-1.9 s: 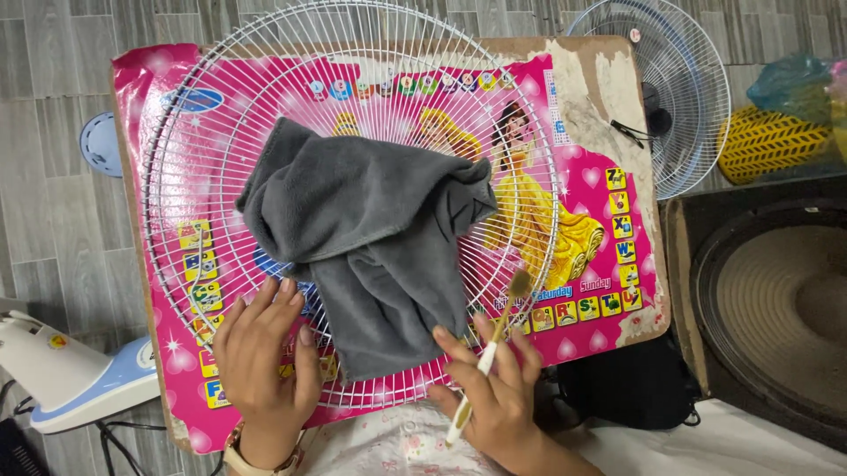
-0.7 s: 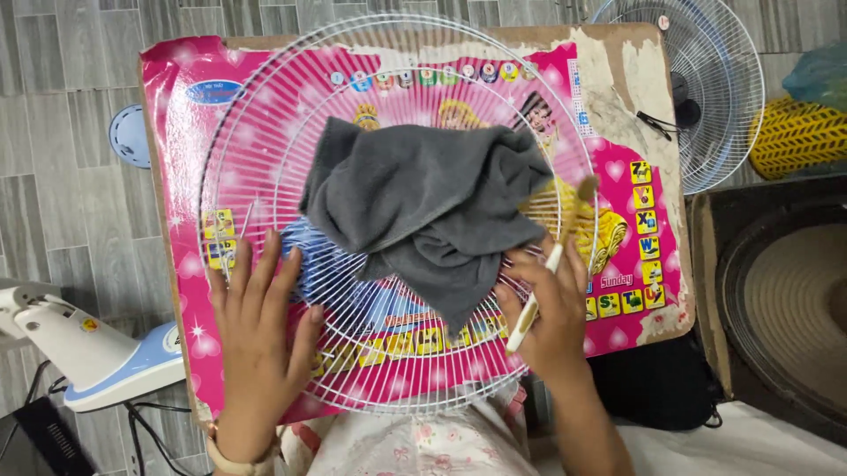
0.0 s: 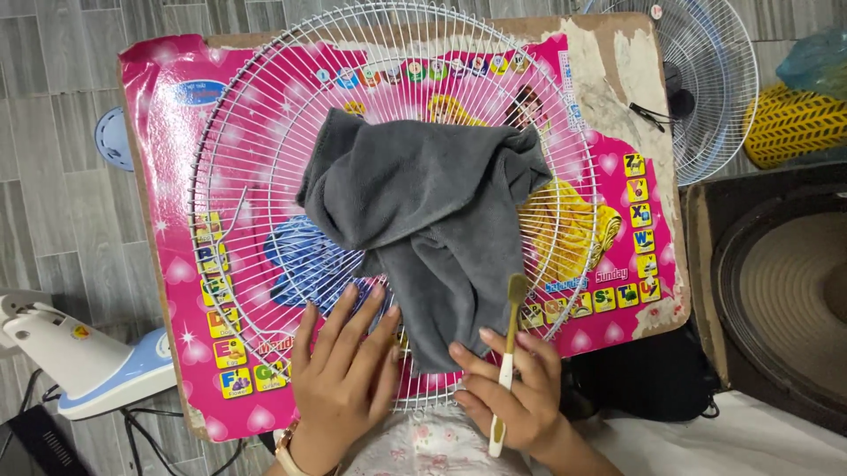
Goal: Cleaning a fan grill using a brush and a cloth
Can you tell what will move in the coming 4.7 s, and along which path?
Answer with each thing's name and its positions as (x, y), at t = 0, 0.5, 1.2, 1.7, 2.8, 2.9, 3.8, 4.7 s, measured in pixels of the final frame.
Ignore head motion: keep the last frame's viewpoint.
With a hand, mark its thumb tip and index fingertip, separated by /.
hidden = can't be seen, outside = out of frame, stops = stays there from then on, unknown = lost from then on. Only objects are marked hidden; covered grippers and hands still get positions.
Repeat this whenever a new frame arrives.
white and gold toothbrush: (507, 365) (505, 378) (499, 353) (501, 359) (505, 354) (512, 372) (517, 355) (503, 333)
left hand: (396, 346)/(394, 309) (395, 344)/(392, 308) (396, 344)/(393, 305) (396, 344)/(392, 306) (392, 346)/(390, 308) (393, 345)/(390, 309) (394, 349)/(396, 311) (459, 379)/(419, 326)
right hand: (454, 389)/(463, 381) (448, 415)/(467, 394) (438, 384)/(456, 365) (439, 392)/(460, 370) (443, 385)/(465, 370) (449, 399)/(470, 383) (461, 383)/(481, 369) (443, 382)/(473, 349)

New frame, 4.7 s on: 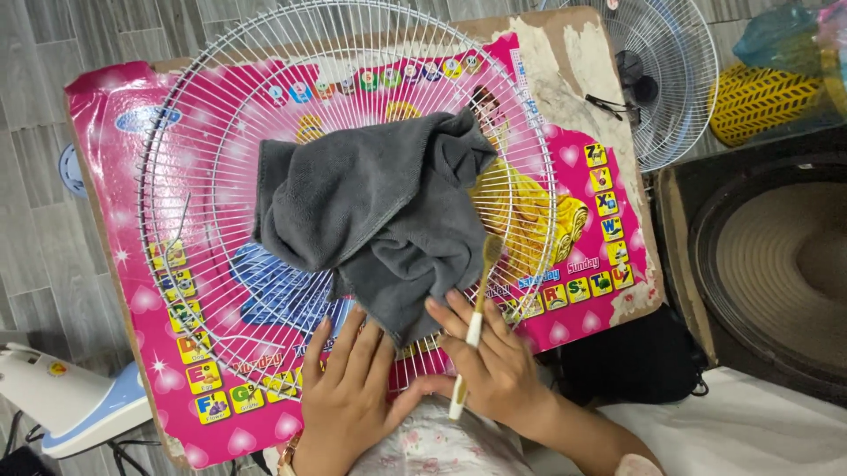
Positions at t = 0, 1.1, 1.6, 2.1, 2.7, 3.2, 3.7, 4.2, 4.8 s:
white and gold toothbrush: (474, 328) (526, 312) (461, 358) (452, 375) (455, 345) (463, 346) (460, 333) (472, 336) (515, 276)
left hand: (434, 378)/(391, 330) (373, 378)/(358, 313) (416, 379)/(370, 308) (425, 397)/(368, 310) (425, 398)/(364, 309) (424, 395)/(358, 308) (424, 397)/(362, 311) (420, 395)/(363, 318) (416, 399)/(355, 343)
right hand: (418, 383)/(446, 347) (481, 338)/(491, 340) (413, 397)/(424, 365) (401, 433)/(427, 387) (392, 407)/(426, 368) (397, 404)/(434, 372) (391, 391)/(428, 356) (408, 388)/(444, 365) (449, 324)/(482, 303)

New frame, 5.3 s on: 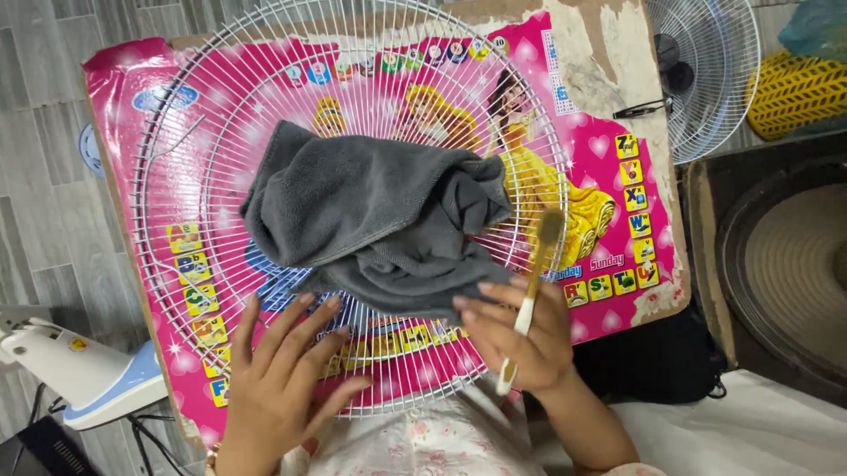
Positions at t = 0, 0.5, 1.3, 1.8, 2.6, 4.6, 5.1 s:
white wire fan grill: (349, 206) (360, 215) (352, 200) (354, 207) (352, 204) (381, 200) (390, 205)
gray cloth: (381, 222) (390, 232) (384, 224) (384, 228) (373, 223) (363, 227) (368, 237)
white and gold toothbrush: (528, 304) (475, 361) (471, 377) (458, 386) (419, 345) (379, 324) (417, 376)
left hand: (375, 380)/(344, 329) (423, 393)/(378, 318) (427, 390)/(377, 315) (425, 389)/(375, 319) (415, 400)/(369, 320) unknown
right hand: (466, 316)/(470, 317) (417, 408)/(430, 371) (415, 429)/(435, 378) (404, 433)/(425, 383) (373, 400)/(395, 349) (398, 384)/(395, 342) (426, 380)/(402, 363)

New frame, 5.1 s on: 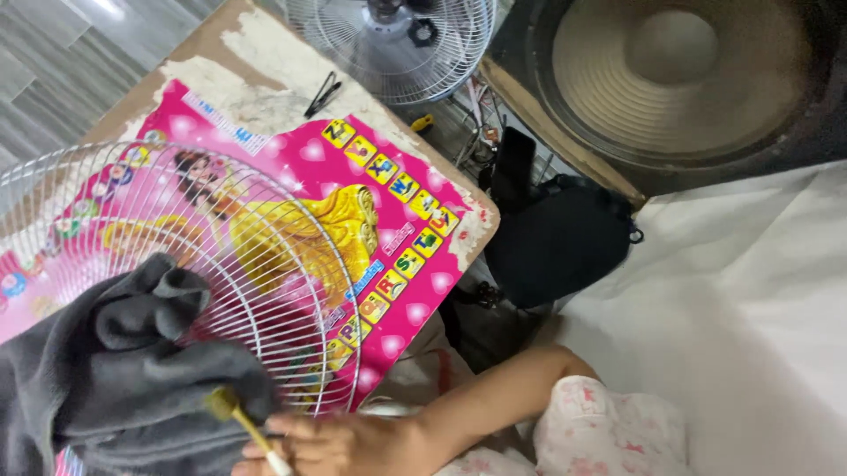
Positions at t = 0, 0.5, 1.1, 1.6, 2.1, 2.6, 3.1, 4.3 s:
white wire fan grill: (119, 337) (66, 422) (105, 422) (46, 464) (99, 424) (72, 446) (75, 448) (33, 465)
gray cloth: (112, 383) (52, 453) (182, 326) (95, 367) (185, 312) (157, 348) (160, 354) (106, 378)
white and gold toothbrush: (271, 454) outside (321, 395) (248, 409) (349, 388) (324, 432) (327, 443) (241, 380)
right hand: (287, 448)/(243, 456) outside (314, 441)/(307, 419) (258, 459)/(236, 418) (354, 441)/(335, 431) outside/(317, 463) outside/(321, 469) (226, 422)/(233, 400)

